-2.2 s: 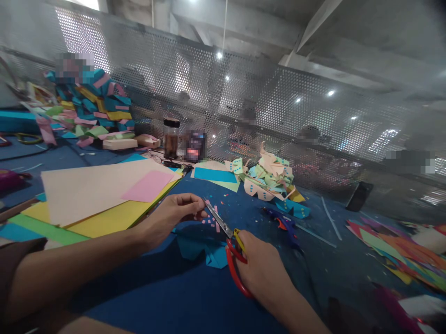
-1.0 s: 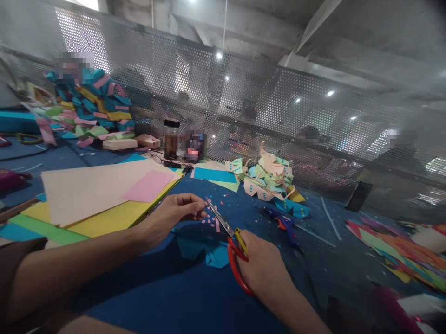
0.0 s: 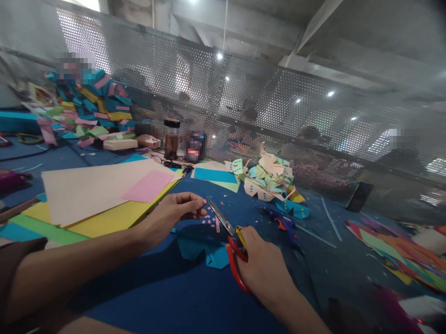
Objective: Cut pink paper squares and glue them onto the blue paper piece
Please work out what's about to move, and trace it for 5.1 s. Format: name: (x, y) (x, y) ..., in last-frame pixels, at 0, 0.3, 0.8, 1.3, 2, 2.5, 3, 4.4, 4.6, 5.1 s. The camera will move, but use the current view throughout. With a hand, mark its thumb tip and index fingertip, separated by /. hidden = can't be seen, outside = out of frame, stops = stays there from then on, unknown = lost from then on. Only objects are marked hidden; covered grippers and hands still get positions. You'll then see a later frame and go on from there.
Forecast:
red and yellow scissors: (233, 235) (232, 235) (230, 238) (230, 238) (231, 239) (231, 240) (233, 237) (238, 225) (242, 224) (251, 251)
left hand: (206, 201)/(205, 207) (205, 200)/(204, 207) (206, 202)/(204, 210) (207, 203)/(204, 211) (207, 203)/(204, 211) (208, 202)/(205, 211) (207, 202)/(204, 211) (219, 214)/(224, 216) (217, 217)/(222, 220) (215, 213)/(220, 216)
right hand: (235, 247)/(237, 244) (235, 247)/(237, 244) (233, 249)/(235, 248) (235, 248)/(237, 251) (235, 248)/(238, 253) (236, 249)/(239, 255) (236, 245)/(239, 251) (239, 234)/(245, 239) (242, 234)/(248, 239) (273, 264)/(268, 259)

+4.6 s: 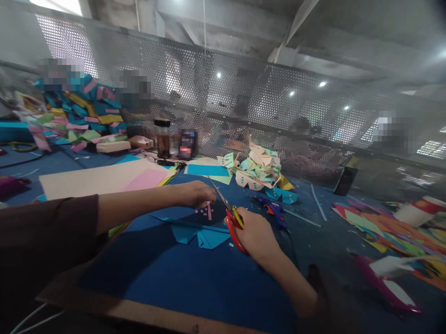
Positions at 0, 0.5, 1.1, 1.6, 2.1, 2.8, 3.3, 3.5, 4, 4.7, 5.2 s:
red and yellow scissors: (231, 211) (241, 234) (243, 235) (241, 229) (249, 207) (235, 194) (240, 196) (233, 198) (227, 205) (227, 220) (226, 223)
narrow pink paper strip: (209, 212) (209, 212) (207, 209) (208, 205) (202, 190) (202, 218) (208, 214) (208, 216) (208, 214) (184, 187) (184, 187)
left hand: (209, 206)/(213, 209) (207, 203)/(212, 206) (206, 204)/(212, 206) (209, 205)/(211, 208) (213, 192)/(210, 198) (208, 228)/(203, 234) (208, 218)/(209, 223) (215, 221)/(216, 223) (214, 217)/(212, 221) (195, 190)/(194, 196) (194, 192)/(193, 195)
right hand: (231, 219)/(236, 223) (260, 243)/(256, 239) (262, 246)/(254, 237) (258, 239)/(253, 231) (243, 219)/(250, 226) (221, 205)/(224, 211) (225, 207)/(226, 214) (216, 212)/(219, 218) (214, 218)/(218, 221) (227, 229)/(230, 225) (224, 230)/(231, 228)

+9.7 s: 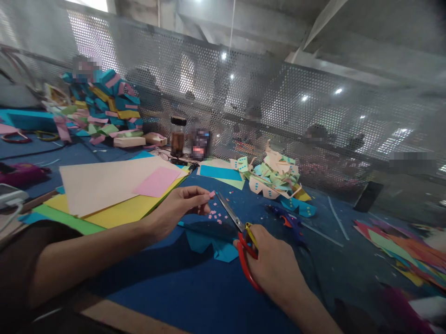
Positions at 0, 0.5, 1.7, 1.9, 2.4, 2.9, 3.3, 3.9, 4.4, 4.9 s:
right hand: (241, 241)/(247, 240) (240, 244)/(245, 244) (241, 244)/(246, 249) (241, 245)/(247, 250) (242, 243)/(247, 250) (243, 242)/(249, 250) (237, 242)/(244, 241) (239, 245)/(244, 247) stops

